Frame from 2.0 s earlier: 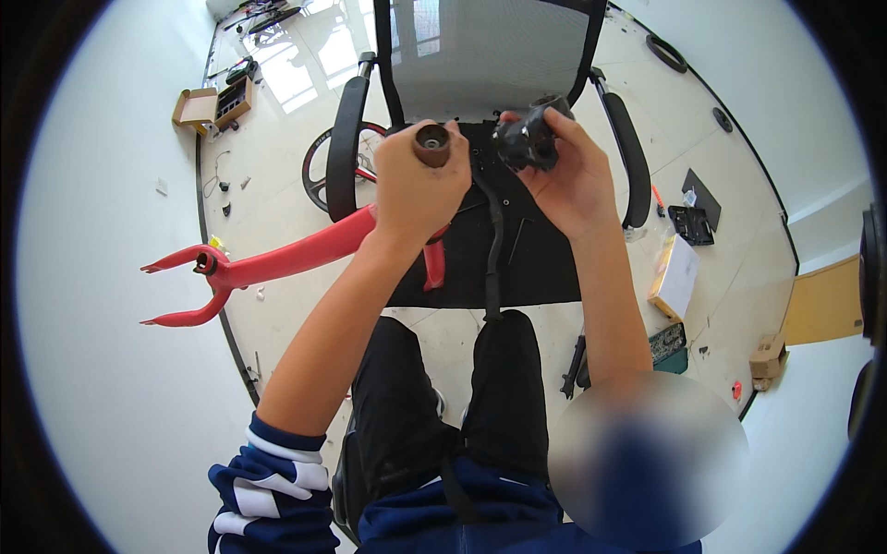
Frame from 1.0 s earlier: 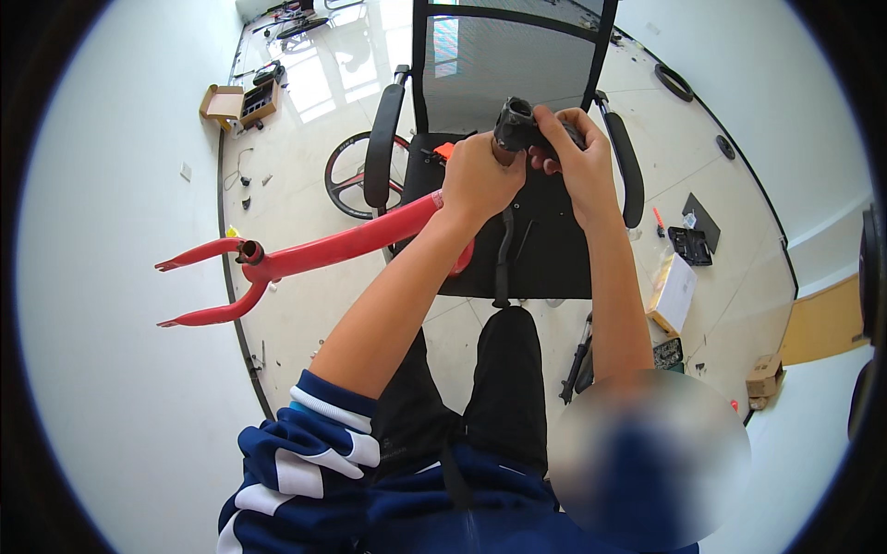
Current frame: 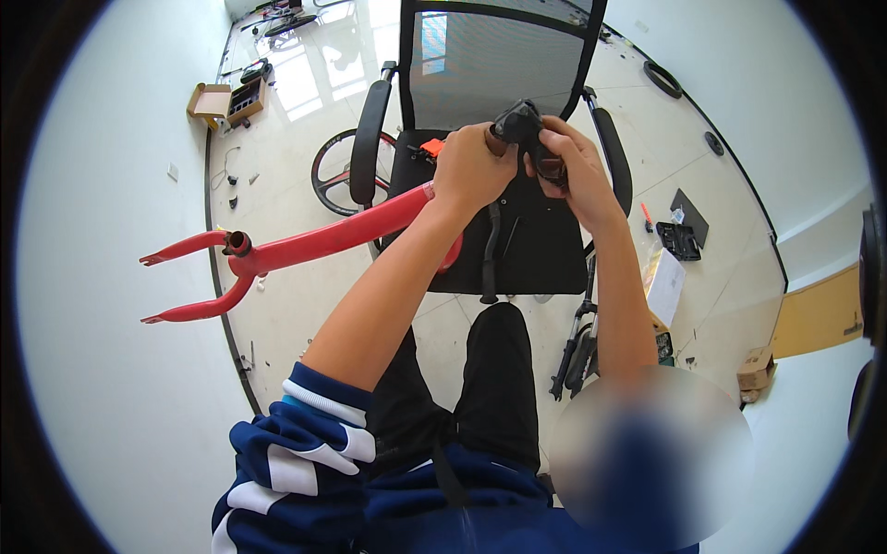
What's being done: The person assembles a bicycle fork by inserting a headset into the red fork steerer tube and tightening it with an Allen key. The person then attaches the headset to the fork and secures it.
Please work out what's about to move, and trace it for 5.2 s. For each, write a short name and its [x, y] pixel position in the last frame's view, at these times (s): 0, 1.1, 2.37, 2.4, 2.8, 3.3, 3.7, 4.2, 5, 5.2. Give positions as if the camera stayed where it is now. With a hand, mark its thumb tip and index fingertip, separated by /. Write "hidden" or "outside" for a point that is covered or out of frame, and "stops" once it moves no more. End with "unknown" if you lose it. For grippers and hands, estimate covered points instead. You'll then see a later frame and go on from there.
red bicycle frame with fork: [346, 233] [353, 231] [317, 238] [312, 240] [316, 240] [327, 239] [335, 239] [322, 259] [317, 281] [316, 279]
black handlebar stem: [529, 137] [489, 123] [446, 118] [440, 117] [440, 141] [451, 135] [459, 111] [475, 156] [458, 178] [454, 184]
left hand: [511, 143]/[503, 151] [514, 147]/[505, 143] [481, 177]/[438, 162] [475, 182]/[430, 163] [471, 196]/[437, 167] [474, 184]/[450, 171] [461, 159]/[447, 152] [472, 189]/[437, 167] [457, 212]/[427, 190] [457, 222]/[432, 189]
right hand: [547, 129]/[524, 132] [512, 145]/[501, 103] [469, 134]/[453, 102] [464, 134]/[447, 102] [464, 159]/[451, 123] [439, 152]/[464, 112] [420, 124]/[464, 107] [494, 204]/[483, 160] [455, 195]/[453, 148] [465, 200]/[459, 159]

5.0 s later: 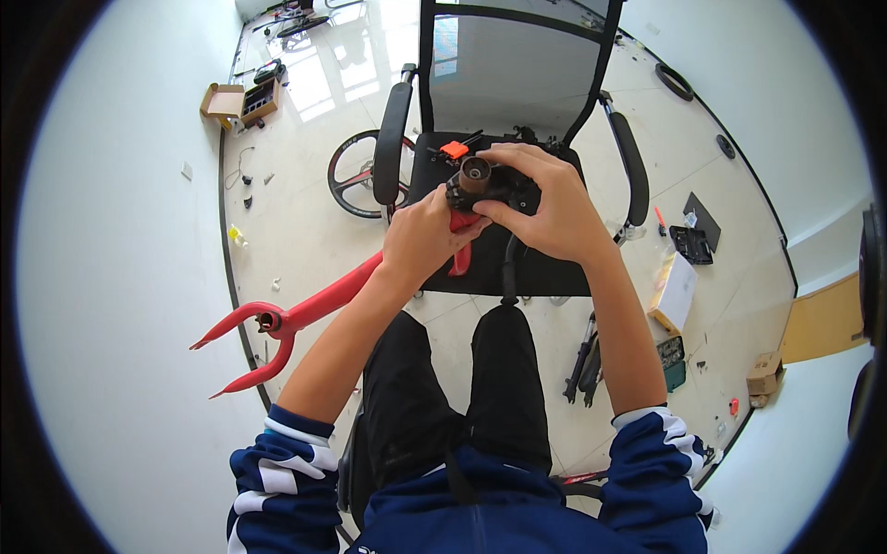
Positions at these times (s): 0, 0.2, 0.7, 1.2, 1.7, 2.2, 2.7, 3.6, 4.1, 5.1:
red bicycle frame with fork: [346, 288] [346, 286] [343, 257] [362, 257] [434, 228] [384, 201] [374, 211] [388, 244] [381, 248] [375, 262]
black handlebar stem: [492, 193] [488, 198] [489, 160] [515, 167] [492, 139] [438, 91] [454, 126] [526, 184] [529, 168] [522, 181]
black headset top cap with bolt: hidden hidden hidden hidden hidden hidden hidden [492, 164] [545, 130] [525, 158]
small black Allen key: [534, 238] [534, 238] [534, 238] [533, 231] [526, 245] [533, 255] [535, 265] [542, 255] [546, 248] [546, 248]
left hand: [486, 222]/[456, 200] [486, 232]/[462, 199] [492, 178]/[460, 154] [514, 184]/[488, 160] [498, 151]/[481, 137] [451, 95]/[427, 94] [459, 140]/[441, 128] [523, 212]/[496, 187] [524, 192]/[502, 166] [534, 192]/[508, 170]
right hand: [489, 209]/[487, 163] [498, 214]/[493, 174] [548, 150]/[539, 128] [523, 248]/[527, 251] [523, 233]/[525, 243] [535, 240]/[536, 232] [530, 244]/[528, 240] [490, 162]/[490, 159] [557, 129]/[547, 118] [540, 163]/[530, 137]

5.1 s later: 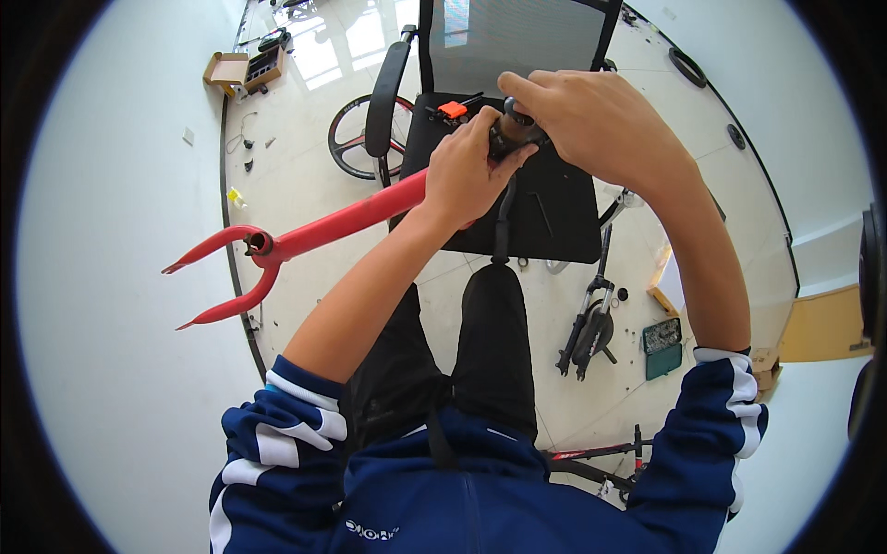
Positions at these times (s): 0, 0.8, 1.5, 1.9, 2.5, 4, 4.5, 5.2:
red bicycle frame with fork: [363, 213] [362, 211] [361, 209] [363, 210] [361, 210] [341, 204] [307, 220] [313, 209]
black handlebar stem: [516, 136] [517, 128] [514, 128] [514, 127] [516, 123] [500, 92] [509, 61] [511, 62]
black headset top cap with bolt: [517, 109] [517, 105] [512, 102] [512, 102] [507, 100] [484, 69] [491, 49] [487, 57]
small black Allen key: [542, 211] [542, 211] [542, 211] [542, 211] [542, 211] [542, 211] [542, 211] [578, 20]
left hand: [528, 147]/[501, 124] [529, 147]/[497, 126] [526, 143]/[493, 120] [527, 141]/[492, 120] [524, 137]/[490, 120] [506, 102]/[477, 81] [511, 77]/[486, 64] [498, 75]/[487, 58]
right hand: [532, 115]/[523, 88] [524, 95]/[544, 100] [522, 92]/[534, 88] [521, 90]/[537, 83] [515, 85]/[528, 75] [499, 58]/[505, 54] [575, 42]/[585, 82] [569, 20]/[561, 23]

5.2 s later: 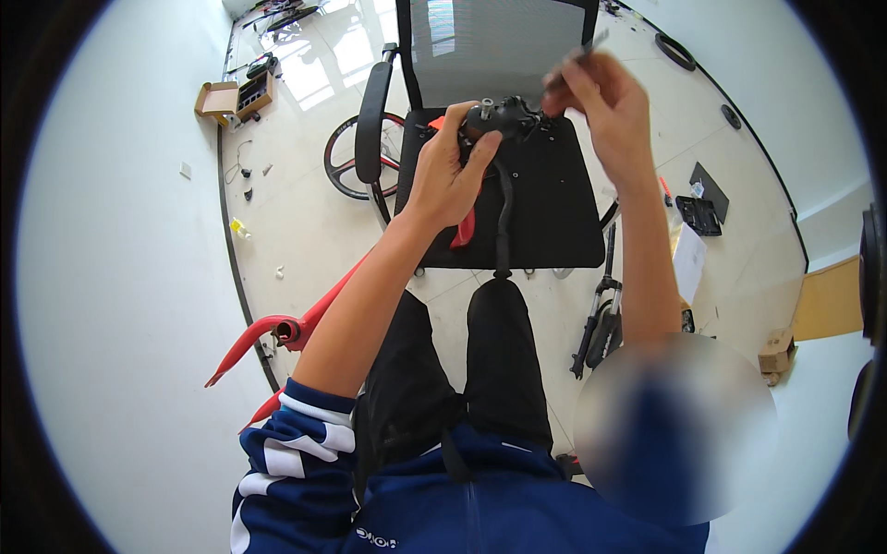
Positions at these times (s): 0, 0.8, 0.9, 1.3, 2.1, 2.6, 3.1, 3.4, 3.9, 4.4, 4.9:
red bicycle frame with fork: [333, 295] [332, 308] [290, 337] [415, 230] [328, 291] [326, 301] [332, 299] [335, 300] [321, 305] stops
black handlebar stem: [509, 119] [529, 123] [512, 112] [481, 107] [521, 104] [511, 107] [515, 107] [518, 112] stops
black headset top cap with bolt: [484, 115] [513, 116] [490, 106] [452, 98] [502, 96] [490, 100] [500, 99] [501, 104] stops
small black Allen key: [577, 61] [539, 50] [569, 62] [537, 190] [541, 194] [547, 198] stops
large black Allen key: hidden hidden hidden hidden [556, 39] [523, 33] [522, 33] [533, 42] [512, 37] [510, 30] [517, 37]
left hand: [497, 137]/[483, 114] [521, 138]/[506, 115] [500, 127]/[486, 106] [470, 119]/[460, 106] [512, 118]/[498, 102] [500, 120]/[488, 103] [507, 122]/[495, 103] stops
right hand: [568, 68]/[560, 69] [527, 64]/[535, 60] [566, 49]/[577, 41] [531, 197]/[535, 192] [573, 23]/[565, 23] [529, 24]/[522, 20] [532, 28]/[522, 20] [543, 32]/[533, 25] [510, 33]/[520, 33] [499, 48]/[497, 33] [503, 60]/[506, 40]

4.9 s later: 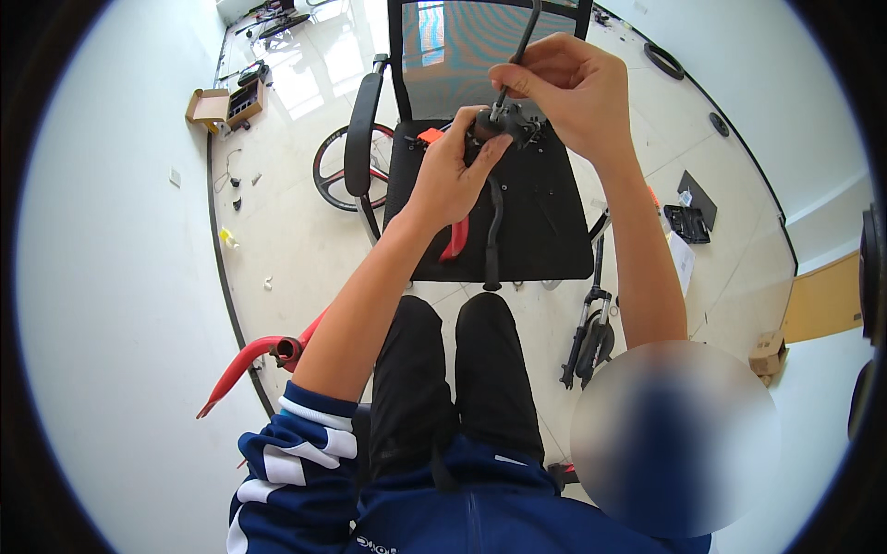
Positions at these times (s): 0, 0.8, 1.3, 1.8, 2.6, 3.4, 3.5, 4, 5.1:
right hand: [507, 72]/[509, 52] [501, 58]/[498, 46] [502, 67]/[496, 49] [499, 59]/[491, 45] [496, 73]/[496, 51] [502, 70]/[498, 59] stops

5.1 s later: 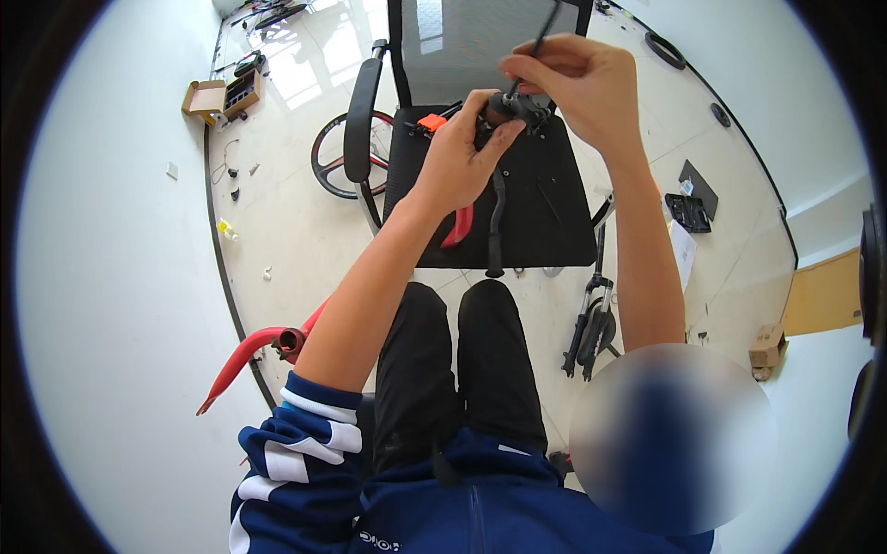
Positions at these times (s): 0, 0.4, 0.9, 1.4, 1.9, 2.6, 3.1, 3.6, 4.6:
red bicycle frame with fork: [313, 319] [426, 221] [426, 227] [430, 245] [444, 289] [443, 286] [450, 283] [450, 285] [454, 289]
black handlebar stem: [525, 112] [518, 107] [518, 110] [523, 113] [542, 124] [506, 129] [543, 130] [549, 133] [557, 138]
black headset top cap with bolt: [506, 104] [494, 96] [495, 97] [504, 104] [525, 122] [518, 117] [532, 114] [534, 118] [549, 120]
large black Allen key: [538, 44] [511, 42] [510, 37] [525, 37] [552, 62] [538, 60] [576, 66] [570, 75] [581, 76]
left hand: [518, 125]/[502, 111] [503, 113]/[502, 104] [504, 117]/[504, 106] [508, 128]/[505, 117] [532, 143]/[526, 127] [522, 115]/[515, 96] [528, 115]/[535, 103] [538, 127]/[537, 106] [548, 127]/[551, 112]
right hand: [514, 61]/[511, 48] [499, 50]/[498, 45] [495, 64]/[503, 52] [510, 61]/[517, 56] [536, 81]/[540, 68] [519, 93]/[532, 83] [546, 88]/[535, 68] [560, 88]/[554, 73] [577, 86]/[554, 64]

